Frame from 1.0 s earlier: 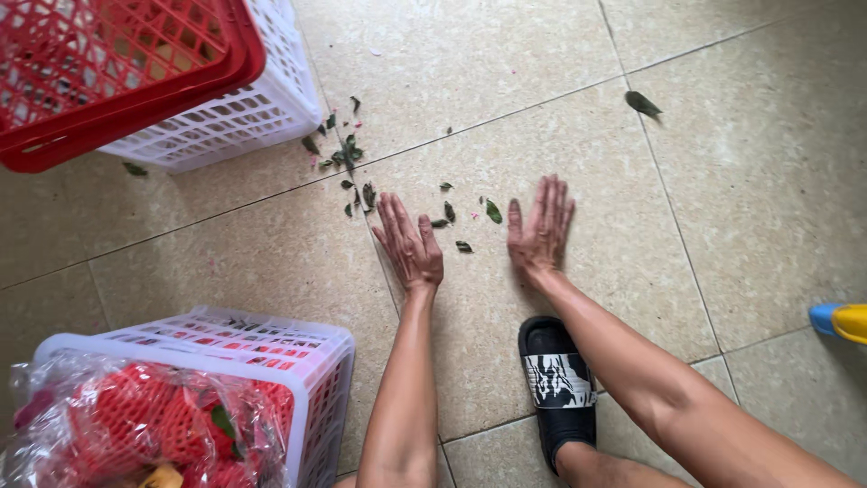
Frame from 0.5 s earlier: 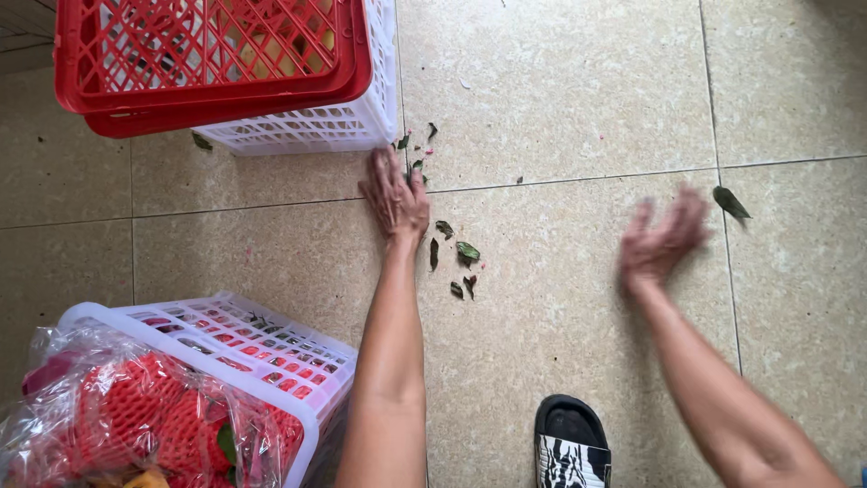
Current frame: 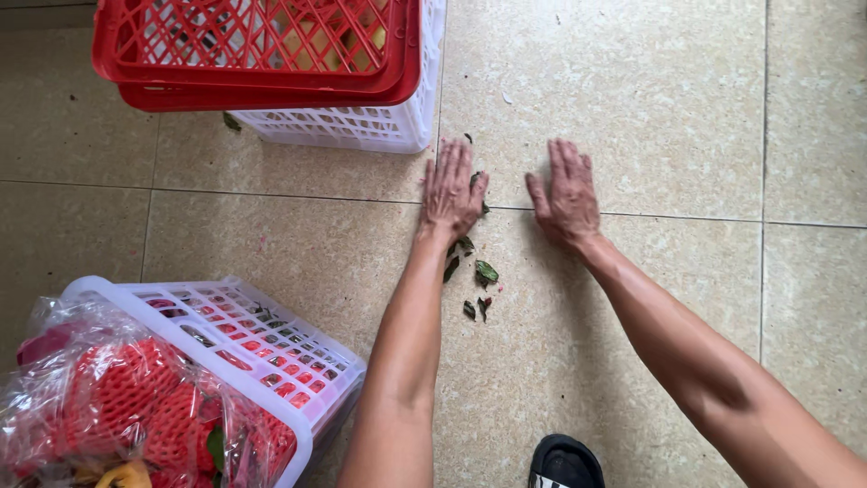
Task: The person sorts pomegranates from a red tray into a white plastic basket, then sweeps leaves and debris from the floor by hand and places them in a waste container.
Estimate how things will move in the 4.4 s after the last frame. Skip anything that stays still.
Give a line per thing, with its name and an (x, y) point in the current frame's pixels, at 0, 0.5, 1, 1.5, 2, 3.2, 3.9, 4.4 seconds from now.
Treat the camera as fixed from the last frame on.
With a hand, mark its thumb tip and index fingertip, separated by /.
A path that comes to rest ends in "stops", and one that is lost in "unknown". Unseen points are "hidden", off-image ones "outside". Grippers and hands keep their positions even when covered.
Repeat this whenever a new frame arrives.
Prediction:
green leaf scraps: (473, 267) (462, 276) (468, 284) (456, 281) hidden outside outside outside
white plastic basket of wrappers and fruit waste: (176, 393) (176, 393) (176, 393) (176, 393) (176, 393) (176, 393) (176, 393) (191, 440)
left hand: (483, 175)/(466, 140) (430, 234)/(414, 205) (444, 291)/(433, 267) (438, 276)/(429, 261) (410, 297)/(401, 279) outside outside outside
right hand: (533, 176)/(558, 138) (448, 282)/(430, 242) (458, 320)/(481, 257) (446, 307)/(457, 256) (454, 288)/(462, 283) outside outside (276, 383)/(308, 355)

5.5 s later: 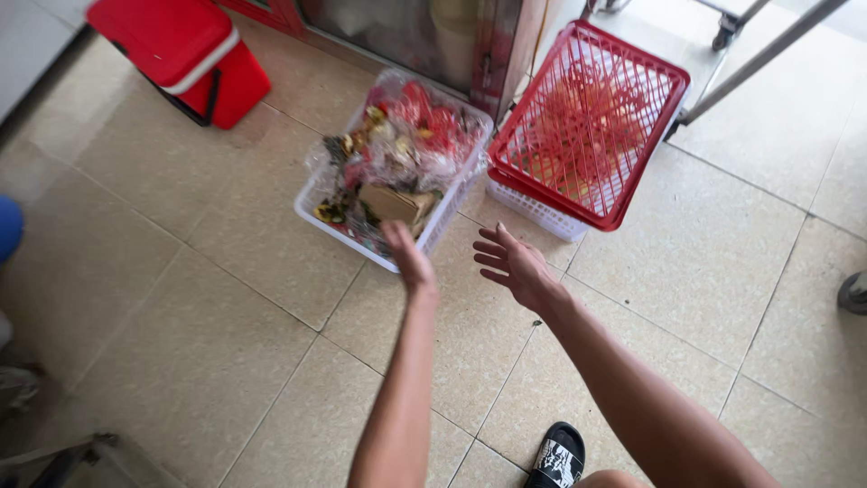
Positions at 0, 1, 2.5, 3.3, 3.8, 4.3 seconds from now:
right hand: (503, 227)/(480, 227) outside unknown

